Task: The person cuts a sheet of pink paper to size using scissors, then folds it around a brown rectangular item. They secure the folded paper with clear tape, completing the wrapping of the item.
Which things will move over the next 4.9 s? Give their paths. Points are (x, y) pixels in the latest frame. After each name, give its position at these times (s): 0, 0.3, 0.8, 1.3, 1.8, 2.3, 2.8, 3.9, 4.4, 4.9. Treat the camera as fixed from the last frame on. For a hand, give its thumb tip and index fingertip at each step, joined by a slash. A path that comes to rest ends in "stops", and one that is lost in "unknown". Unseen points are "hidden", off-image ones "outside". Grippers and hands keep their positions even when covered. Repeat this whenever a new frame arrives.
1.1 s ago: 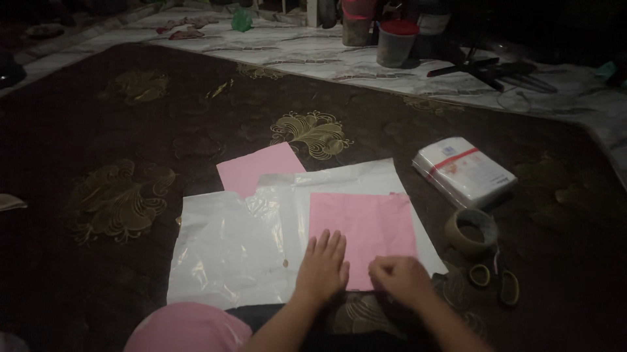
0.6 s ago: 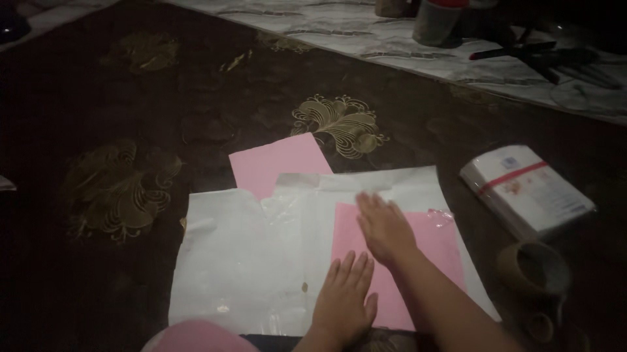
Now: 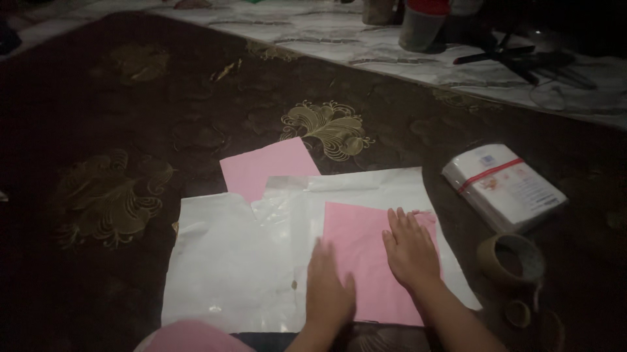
pink paper-wrapped package: (377, 262) (381, 262) (392, 275) (412, 241) (396, 260) (395, 256) (387, 258) (388, 261) (386, 260) (381, 260)
left hand: (351, 273)/(331, 241) (349, 264)/(339, 249) (361, 276)/(357, 256) (376, 287)/(400, 275) (386, 313)/(389, 281) (369, 234)/(365, 216) (351, 211)/(348, 188) (366, 242)/(370, 231) (366, 253)/(374, 233) (389, 283)/(396, 258)
right hand: (386, 232)/(394, 210) (375, 235)/(379, 218) (395, 261)/(399, 240) (459, 214)/(421, 209) (426, 242)/(435, 223) (408, 241)/(404, 225) (379, 237)/(372, 224) (409, 279)/(409, 257) (389, 298)/(394, 264) (385, 219)/(385, 197)

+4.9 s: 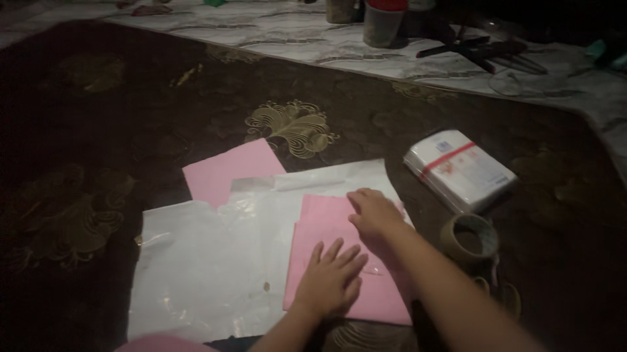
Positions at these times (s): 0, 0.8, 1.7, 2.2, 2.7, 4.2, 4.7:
pink paper-wrapped package: (349, 258) (350, 268) stops
piece of clear tape: (372, 271) (372, 271) (372, 271) (372, 271) (366, 266) (362, 262) (402, 253)
left hand: (357, 280)/(363, 254) (352, 274)/(351, 271) (336, 263)/(336, 249) (349, 268)/(352, 256) stops
right hand: (351, 217)/(350, 195) (353, 255)/(347, 246) (361, 312)/(358, 281) (376, 281)/(381, 269) (372, 270)/(375, 270) (365, 260)/(369, 264) (406, 237)/(396, 246)

